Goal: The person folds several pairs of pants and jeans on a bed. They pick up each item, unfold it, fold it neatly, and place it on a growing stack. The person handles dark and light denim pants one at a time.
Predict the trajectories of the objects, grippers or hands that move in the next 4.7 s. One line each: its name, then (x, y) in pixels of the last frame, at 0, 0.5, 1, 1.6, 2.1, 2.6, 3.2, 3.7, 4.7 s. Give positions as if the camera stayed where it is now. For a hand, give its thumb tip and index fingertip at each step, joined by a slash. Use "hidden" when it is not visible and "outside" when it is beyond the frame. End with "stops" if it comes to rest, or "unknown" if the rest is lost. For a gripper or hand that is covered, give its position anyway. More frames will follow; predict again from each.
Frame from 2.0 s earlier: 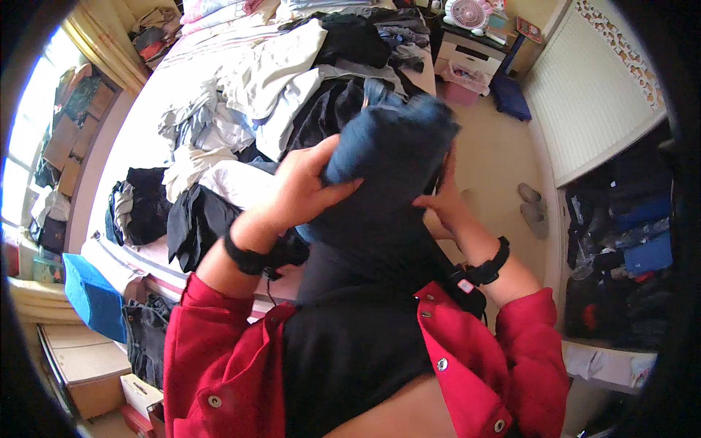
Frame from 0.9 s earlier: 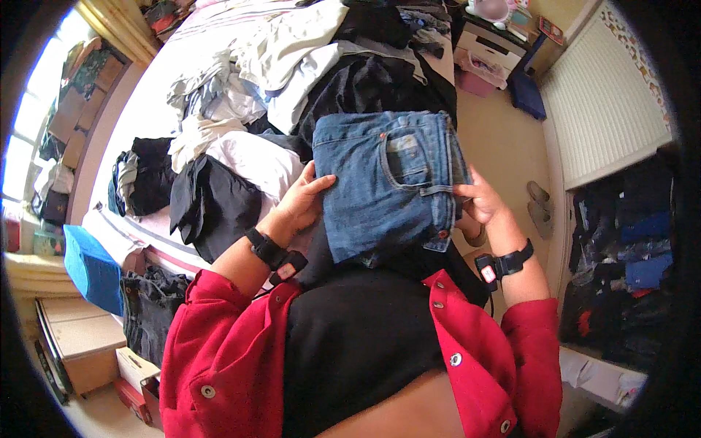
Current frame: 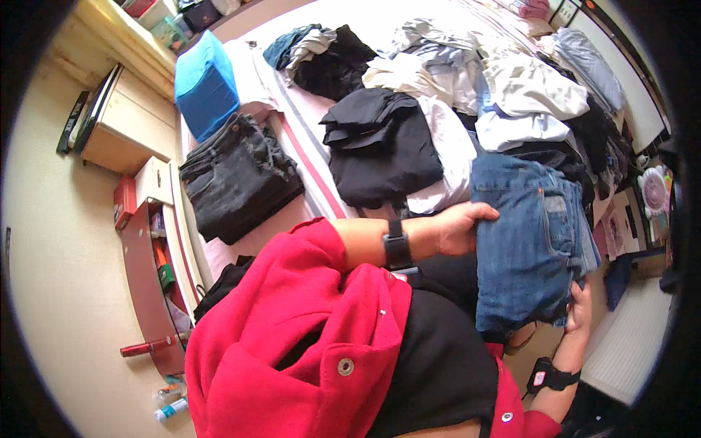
dark blue jeans: (528, 241) (256, 83) (220, 171) (221, 173) (227, 171) (225, 175) (240, 163) stops
left hand: (493, 209)/(509, 216) (205, 86)/(220, 70) (217, 201)/(223, 194) (196, 209)/(207, 202) (212, 206)/(220, 204) (186, 203)/(194, 203) (209, 155)/(190, 145) (224, 156)/(206, 146) (445, 200)/(460, 168)
right hand: (570, 277)/(575, 255) (506, 230)/(499, 208) unknown

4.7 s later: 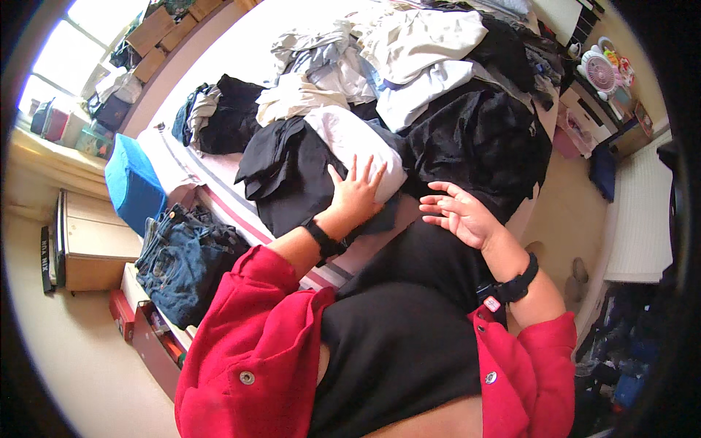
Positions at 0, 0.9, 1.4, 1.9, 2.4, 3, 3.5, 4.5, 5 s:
gray denim shorts: (346, 235) (346, 235) (344, 168) outside (486, 171) (486, 214) (536, 194) (496, 225) (530, 224)
white garment: (361, 148) (320, 143) (265, 148) (286, 137) stops
black pants: (290, 173) (269, 157) (279, 212) stops
left hand: (376, 202)/(376, 164) (308, 166)/(308, 153) (235, 170)/(243, 168) (258, 130)/(261, 124) (416, 149)/(428, 164) (459, 182)/(470, 174) (348, 130)/(347, 120) (389, 213)/(388, 186) (505, 134)/(507, 128)
right hand: (442, 199)/(432, 186) (390, 178)/(391, 179) (364, 171)/(374, 172) (490, 16)/outside (481, 229)/(478, 222) (485, 191)/(496, 169) (618, 211)/(626, 178) (565, 264)/(580, 236) (571, 214)/(576, 186)

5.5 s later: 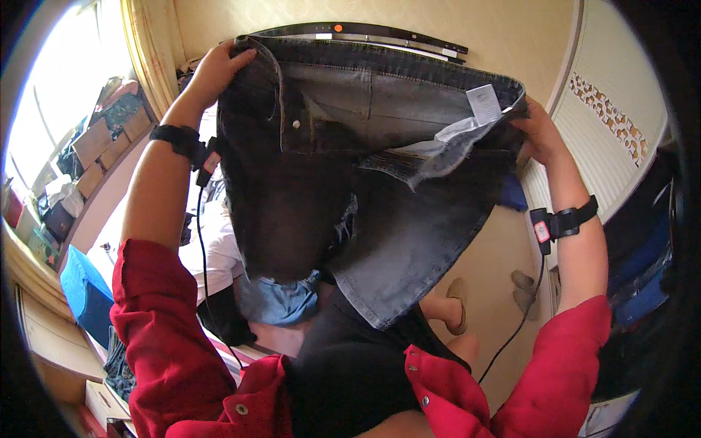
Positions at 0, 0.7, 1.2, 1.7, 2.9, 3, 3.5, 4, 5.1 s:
gray denim shorts: (361, 175) (393, 183) (389, 187) (380, 184) (419, 179) (413, 185) (409, 136) (374, 261) (375, 273)
white garment: (214, 246) (214, 246) (214, 246) (214, 246) (214, 246) (214, 246) (214, 246) (214, 246) (209, 262)
left hand: (255, 53)/(255, 53) (178, 32)/(198, 28) (315, 56)/(327, 65) (398, 57)/(416, 44) outside/(352, 2) (363, 31)/(373, 42) (261, 107)/(276, 85) (314, 258)/(320, 247) (225, 272)/(188, 268)
right hand: (506, 120)/(498, 93) (563, 104)/(545, 94) (482, 90)/(474, 87) (433, 81)/(424, 35) unknown

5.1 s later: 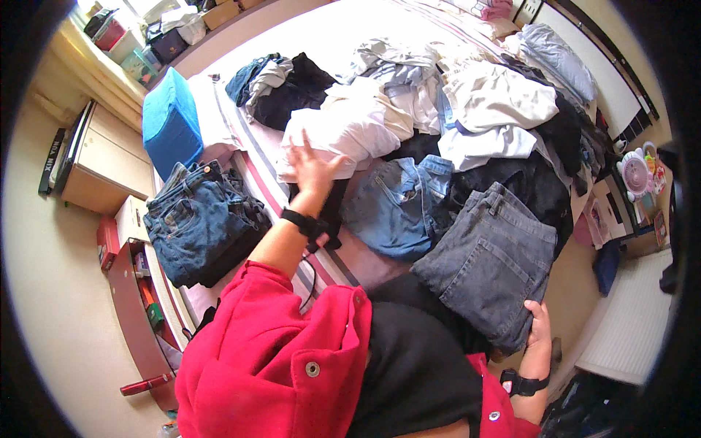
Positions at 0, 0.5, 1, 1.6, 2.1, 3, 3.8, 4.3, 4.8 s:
gray denim shorts: (493, 263) (486, 261) (487, 261) (488, 258) (488, 257) (533, 267) (349, 159) (306, 169) (361, 187)
light blue jeans: (396, 208) (396, 208) (396, 208) (396, 208) (396, 208) (396, 208) (396, 208) (396, 208) (370, 209)
white garment: (334, 140) (372, 148) (428, 171) (432, 188) (435, 185) (398, 161) (395, 165) stops
black pants: (323, 214) (317, 177) (344, 176) (356, 182) (362, 181) (447, 144) (442, 146) stops
left hand: (347, 160)/(307, 135) (360, 178)/(339, 160) (409, 217)/(418, 188) (310, 160)/(303, 171) (341, 173)/(344, 174) (439, 157)/(435, 161) (355, 219)/(366, 165) (290, 207)/(272, 189) (381, 237)/(392, 231)
right hand: (528, 302)/(524, 286) (527, 304)/(518, 290) (538, 299)/(527, 285) (535, 300)/(525, 287) (534, 301)/(524, 287) (586, 308)/(567, 282) (488, 219)/(481, 193) (464, 204)/(459, 188) (488, 251)/(480, 239)

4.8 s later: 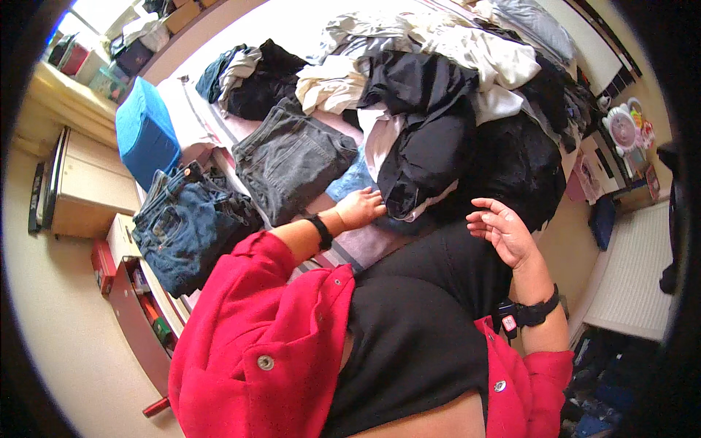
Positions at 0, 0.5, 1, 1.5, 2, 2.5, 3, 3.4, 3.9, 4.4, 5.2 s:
light blue jeans: (359, 186) (530, 136) (535, 231) (568, 238) (520, 245) (574, 256) (506, 236) (485, 222) (507, 239) (516, 249) (569, 241)
left hand: (374, 214)/(384, 206) (412, 36)/(434, 35) (451, 151)/(452, 163) (447, 161)/(451, 149) (449, 223)/(460, 190) (418, 92)/(425, 96) (284, 123)/(300, 124) (292, 118)/(297, 115) (310, 158)/(302, 148) (382, 129)/(382, 116) (543, 139)/(551, 135)
right hand: (486, 215)/(476, 204) (484, 226)/(476, 197) (534, 248)/(529, 233) (552, 272)/(549, 252) (549, 299)/(546, 281) (581, 315)/(581, 294) (571, 322)/(568, 309) (571, 316)/(568, 302) (599, 323)/(605, 311) (638, 289)/(637, 273) (615, 227)/(620, 206)

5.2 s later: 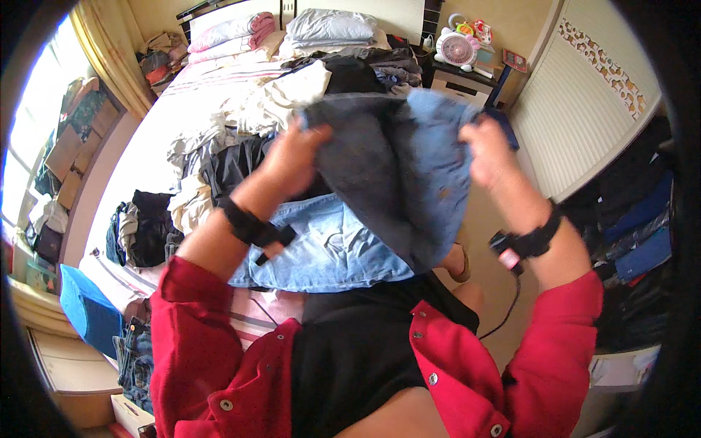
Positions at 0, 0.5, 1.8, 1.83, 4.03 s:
light blue jeans: (378, 197) (320, 40) (371, 112) (370, 124) (504, 133)

